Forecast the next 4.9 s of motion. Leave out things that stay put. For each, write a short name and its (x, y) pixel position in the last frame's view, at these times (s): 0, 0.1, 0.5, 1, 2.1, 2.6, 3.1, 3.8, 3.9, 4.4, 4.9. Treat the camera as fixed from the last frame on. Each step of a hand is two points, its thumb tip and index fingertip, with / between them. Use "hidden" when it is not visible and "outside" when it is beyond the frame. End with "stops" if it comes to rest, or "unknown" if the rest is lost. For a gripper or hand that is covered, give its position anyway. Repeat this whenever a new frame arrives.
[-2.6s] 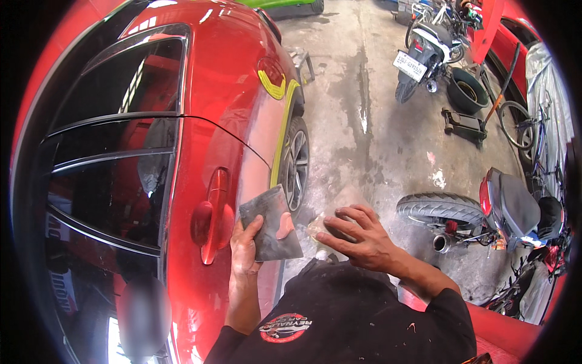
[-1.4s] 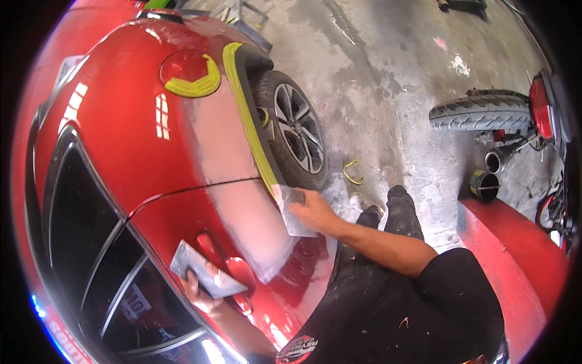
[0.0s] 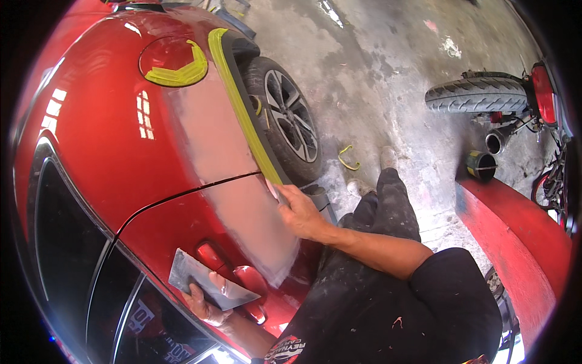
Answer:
metal scraper plate with pink filler blob: (209, 282) (209, 283) (208, 280) (207, 279) (204, 277) (200, 274) (204, 273) (222, 299) (219, 299) (239, 301) (243, 313)
metal filler spreader blade: (276, 193) (272, 198) (281, 200) (277, 218) (293, 235) (300, 228) (307, 237) (313, 210) (304, 186) (255, 167) (281, 156)
left hand: (191, 287)/(190, 269) (189, 286)/(188, 270) (188, 285)/(186, 272) (191, 289)/(190, 271) (194, 292)/(183, 273) (182, 282)/(177, 263) (187, 280)/(185, 260) (207, 300)/(207, 279) (200, 304)/(201, 284) (222, 305)/(220, 285) (227, 316)/(227, 296)
right hand: (282, 205)/(275, 183) (279, 210)/(272, 189) (289, 219)/(278, 193) (291, 233)/(278, 208) (298, 243)/(289, 224) (306, 233)/(297, 218) (317, 243)/(308, 223) (323, 229)/(304, 210) (313, 201)/(303, 179) (276, 182)/(258, 171) (287, 176)/(286, 171)

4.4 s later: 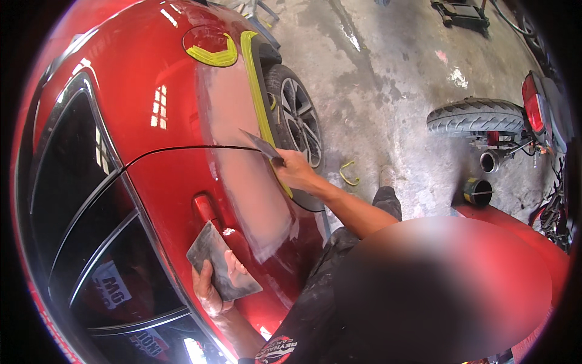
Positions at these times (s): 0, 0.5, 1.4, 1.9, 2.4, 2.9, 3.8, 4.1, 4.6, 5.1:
metal scraper plate with pink filler blob: (222, 264) (223, 280) (267, 125) (299, 145) (285, 155) (278, 150) (319, 131) (317, 124) (316, 128) (318, 130)
metal filler spreader blade: (262, 147) (286, 142) (224, 62) (224, 63) (216, 70) (219, 70) (279, 148) (271, 191) (267, 220) (262, 220)
left hand: (205, 262)/(207, 246) (206, 278)/(210, 261) (263, 132)/(261, 130) (307, 147)/(286, 170) (286, 159)/(269, 187) (278, 152)/(258, 178) (319, 133)/(313, 130) (317, 124)/(311, 121) (315, 129)/(309, 127) (314, 129)/(309, 127)
right hand: (278, 163)/(264, 151) (289, 159)/(288, 156) (234, 65)/(224, 70) (234, 65)/(213, 66) (225, 68)/(209, 67) (228, 67)/(211, 66) (281, 132)/(285, 145) (276, 175)/(279, 194) (278, 197)/(280, 209) (273, 193)/(273, 208)

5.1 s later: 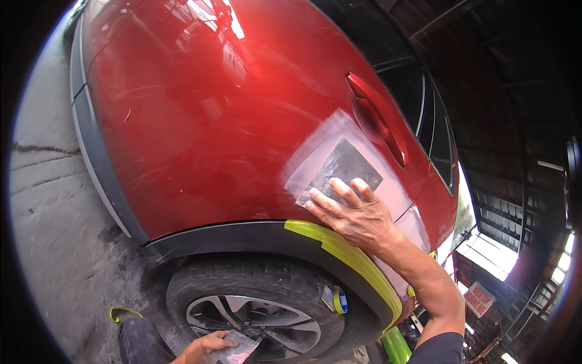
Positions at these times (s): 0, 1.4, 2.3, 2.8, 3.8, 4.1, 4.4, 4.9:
metal scraper plate with pink filler blob: (232, 349) (250, 345) (280, 319) (290, 323) (302, 314) (284, 312) (278, 324) (285, 326)
metal filler spreader blade: (339, 176) (404, 239) (340, 179) (382, 208) (352, 317) (386, 277) (352, 187) (334, 182)
left hand: (239, 346)/(242, 341) (247, 348)/(251, 336) (272, 311)/(270, 297) (287, 315)/(285, 301) (297, 308)/(294, 294) (274, 306)/(269, 287) (272, 318)/(267, 304) (281, 320)/(275, 302)
right hand: (333, 219)/(317, 201) (387, 266)/(379, 252) (326, 220)/(309, 205) (368, 245)/(356, 230) (344, 352)/(331, 346) (370, 307)/(360, 296) (338, 223)/(323, 210) (323, 219)/(309, 207)

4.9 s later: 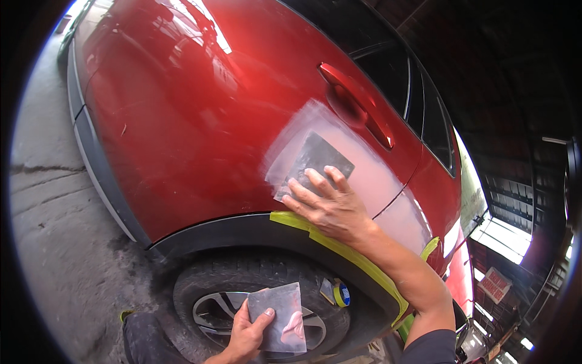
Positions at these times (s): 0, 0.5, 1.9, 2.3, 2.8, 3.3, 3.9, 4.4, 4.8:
metal scraper plate with pink filler blob: (277, 318) (288, 320) (254, 315) (252, 332) (256, 338) (387, 84) (360, 88) (394, 113) (399, 119)
metal filler spreader blade: (314, 170) (376, 197) (330, 343) (367, 321) (334, 339) (406, 301) (351, 286) (362, 238) (366, 236)
left hand: (273, 312)/(268, 295) (285, 315)/(280, 296) (250, 305)/(251, 289) (251, 325)/(253, 313) (251, 337)/(258, 315) (397, 68)/(376, 65) (366, 87)/(376, 95) (408, 106)/(405, 121) (413, 112)/(413, 126)
right hand: (306, 208)/(291, 197) (360, 232)/(348, 220) (337, 347)/(337, 332) (374, 328)/(370, 315) (340, 339)/(327, 328) (412, 302)/(396, 292) (353, 284)/(352, 288) (349, 243)/(374, 239) (354, 235)/(374, 237)

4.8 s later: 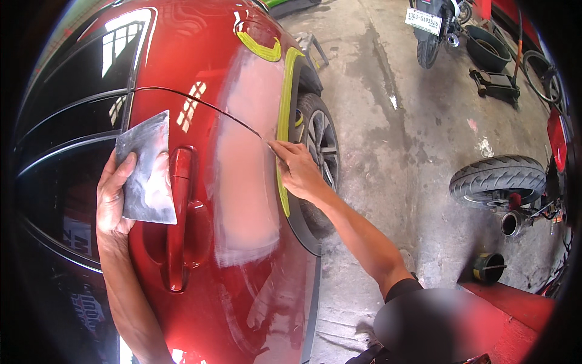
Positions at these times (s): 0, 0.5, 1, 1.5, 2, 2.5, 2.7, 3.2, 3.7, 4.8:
metal scraper plate with pink filler blob: (146, 169) (152, 172) (153, 172) (154, 173) (155, 174) (192, 196) (179, 183) (188, 178) (192, 175) (187, 178)
metal filler spreader blade: (275, 151) (273, 167) (276, 197) (284, 222) (294, 239) (293, 200) (307, 163) (297, 140) (272, 140) (272, 218)
left hand: (130, 157)/(135, 139) (136, 157)/(140, 139) (137, 156)/(141, 137) (137, 160)/(141, 137) (139, 161)/(144, 140) (180, 178)/(183, 150) (167, 163)/(173, 139) (175, 161)/(182, 136) (178, 160)/(185, 133) (170, 158)/(174, 135)
right hand: (280, 163)/(272, 142) (282, 181)/(267, 154) (286, 214)/(267, 190) (292, 245)/(273, 222) (302, 253)/(289, 238) (296, 224)/(277, 207) (309, 159)/(304, 149) (299, 156)/(294, 146) (282, 166)/(274, 145) (285, 230)/(274, 203)

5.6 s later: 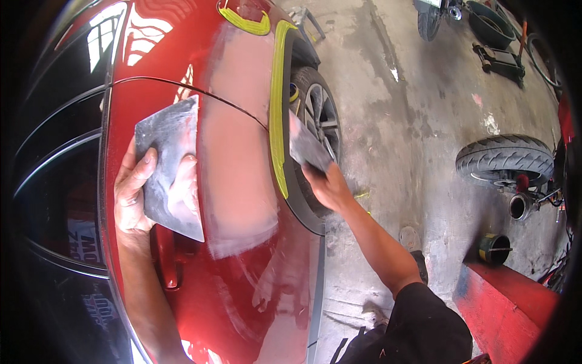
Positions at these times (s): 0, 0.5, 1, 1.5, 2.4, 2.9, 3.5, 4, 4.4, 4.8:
metal scraper plate with pink filler blob: (171, 167) (177, 165) (176, 168) (172, 171) (276, 282) (303, 334) (316, 334) (315, 335) (314, 332) (309, 309)
metal filler spreader blade: (308, 147) (264, 124) (265, 185) (277, 222) (375, 232) (317, 162) (265, 127) (266, 185) (281, 222) (323, 241)
left hand: (149, 157)/(154, 126) (155, 151)/(162, 121) (154, 155)/(159, 124) (151, 158)/(156, 127) (259, 273)/(243, 251) (289, 330)/(278, 308) (303, 332)/(297, 314) (304, 333)/(297, 316) (302, 329)/(297, 313) (297, 307)/(295, 293)
right hand: (304, 166)/(298, 157) (274, 147)/(262, 125) (284, 202)/(266, 170) (286, 231)/(274, 204) (376, 263)/(369, 229) (326, 185)/(316, 159) (270, 144)/(260, 121) (283, 199)/(265, 171) (285, 231)/(277, 207) (335, 258)/(313, 233)

